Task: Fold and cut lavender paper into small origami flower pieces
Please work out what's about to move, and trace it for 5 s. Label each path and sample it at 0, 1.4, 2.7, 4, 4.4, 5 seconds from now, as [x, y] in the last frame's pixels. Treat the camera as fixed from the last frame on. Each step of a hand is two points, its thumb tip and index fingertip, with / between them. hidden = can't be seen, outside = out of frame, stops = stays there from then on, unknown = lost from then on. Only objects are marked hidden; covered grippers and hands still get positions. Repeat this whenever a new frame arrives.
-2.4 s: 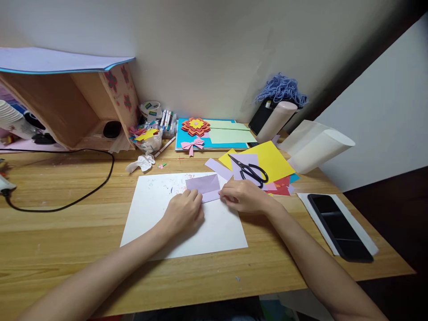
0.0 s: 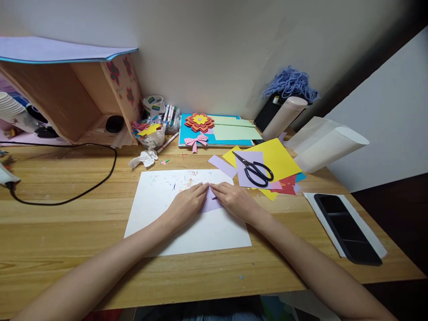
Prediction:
left hand: [203, 197]/[210, 189] [203, 200]/[211, 192] [205, 205]/[211, 202] [201, 191]/[199, 181] [199, 198]/[207, 196] [202, 199]/[207, 199]
right hand: [217, 194]/[208, 189] [216, 194]/[217, 197] [223, 192]/[226, 196] [214, 200]/[206, 193] stops

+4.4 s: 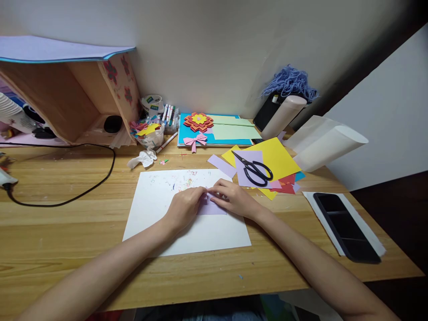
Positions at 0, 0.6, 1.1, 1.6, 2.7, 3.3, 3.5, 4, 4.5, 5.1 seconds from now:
folded lavender origami paper: [209, 203] [210, 203] [212, 204] [212, 204] [212, 204] [211, 205] [210, 205] [207, 205] [209, 205] [210, 194]
left hand: [198, 198]/[206, 196] [201, 199]/[207, 199] [202, 206]/[208, 196] [203, 215]/[208, 199] [212, 216]/[208, 196] [205, 212]/[207, 198] [196, 214]/[202, 208] [201, 212]/[195, 220] [205, 202]/[199, 196] [201, 195]/[205, 192]
right hand: [213, 199]/[207, 193] [212, 196]/[204, 191] [212, 195]/[205, 191] [212, 194]/[206, 192] [211, 193]/[207, 193] [209, 193]/[205, 192] [209, 193]/[205, 192] [210, 194]/[204, 191] [211, 199]/[211, 194] [218, 194]/[218, 197]

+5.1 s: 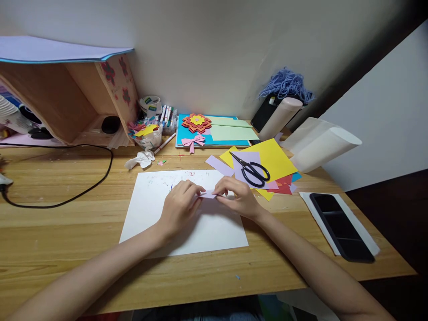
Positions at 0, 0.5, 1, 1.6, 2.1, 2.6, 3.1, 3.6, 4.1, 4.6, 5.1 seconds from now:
left hand: [198, 196]/[203, 193] [199, 203]/[200, 205] [201, 196]/[195, 200] [201, 197]/[193, 201] [201, 196]/[198, 194] [201, 199]/[209, 194] [200, 200]/[210, 196] [201, 204]/[210, 194] [202, 199]/[209, 198] [201, 190]/[204, 198] [203, 193]/[207, 196]
right hand: [216, 195]/[215, 198] [212, 204]/[213, 206] [208, 196]/[215, 199] [208, 196]/[215, 198] [207, 196]/[216, 197] [210, 201]/[203, 204] [211, 204]/[206, 207] [223, 202]/[215, 207] [215, 202]/[209, 198] [211, 190]/[208, 191] [211, 193]/[209, 195]

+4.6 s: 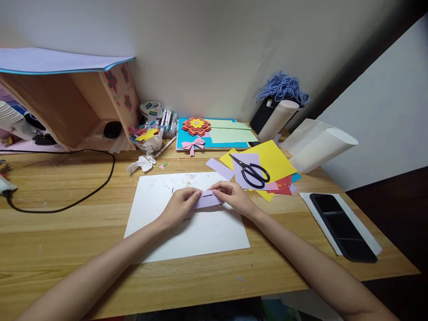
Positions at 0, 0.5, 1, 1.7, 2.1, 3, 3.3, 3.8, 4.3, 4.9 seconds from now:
folded lavender origami paper: [207, 199] [206, 202] [206, 204] [205, 208] [205, 207] [207, 200] [206, 202] [206, 203] [207, 207] [201, 204]
left hand: [202, 192]/[205, 200] [204, 195]/[208, 198] [205, 196]/[205, 201] [207, 206]/[205, 207] [207, 204]/[206, 206] [202, 195]/[205, 194] [202, 193]/[203, 196] [204, 193]/[202, 199] [206, 198]/[205, 199] [206, 198]/[201, 196]
right hand: [212, 192]/[209, 193] [212, 195]/[210, 197] [210, 195]/[210, 200] [207, 201]/[208, 206] [206, 201]/[207, 203] [210, 192]/[209, 193] [207, 195]/[206, 196] [206, 197]/[207, 198] stops

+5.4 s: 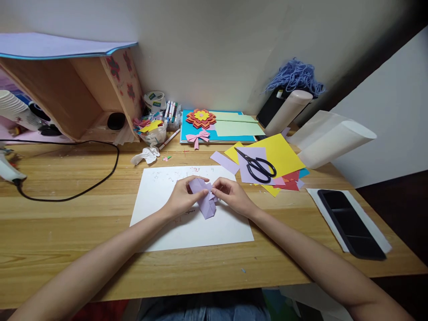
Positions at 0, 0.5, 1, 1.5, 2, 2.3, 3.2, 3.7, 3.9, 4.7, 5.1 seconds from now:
folded lavender origami paper: [205, 196] [208, 192] [210, 200] [209, 204] [211, 207] [211, 207] [206, 200] [204, 202] [205, 198] [203, 206] [208, 204]
left hand: [210, 191]/[208, 182] [209, 187]/[203, 179] [211, 188]/[209, 193] [212, 194]/[210, 199] [211, 197]/[209, 192] [211, 200]/[209, 191] [209, 188]/[208, 193] [209, 187]/[207, 195] [208, 185]/[205, 192] [209, 192]/[207, 197] [211, 191]/[208, 195]
right hand: [211, 190]/[213, 193] [212, 185]/[214, 188] [216, 181]/[214, 189] [214, 193]/[216, 197] [212, 200]/[213, 203] [213, 200]/[215, 203] [214, 191]/[213, 191] [215, 194]/[208, 195] [213, 192]/[211, 188] [215, 195]/[212, 199] [211, 191]/[211, 191]

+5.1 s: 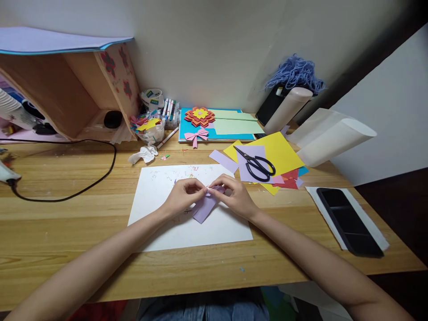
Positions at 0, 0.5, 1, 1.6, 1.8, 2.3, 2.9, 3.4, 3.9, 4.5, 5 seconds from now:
folded lavender origami paper: [207, 203] [208, 203] [208, 204] [209, 202] [207, 200] [209, 195] [209, 194] [208, 195] [208, 199] [207, 202] [205, 206]

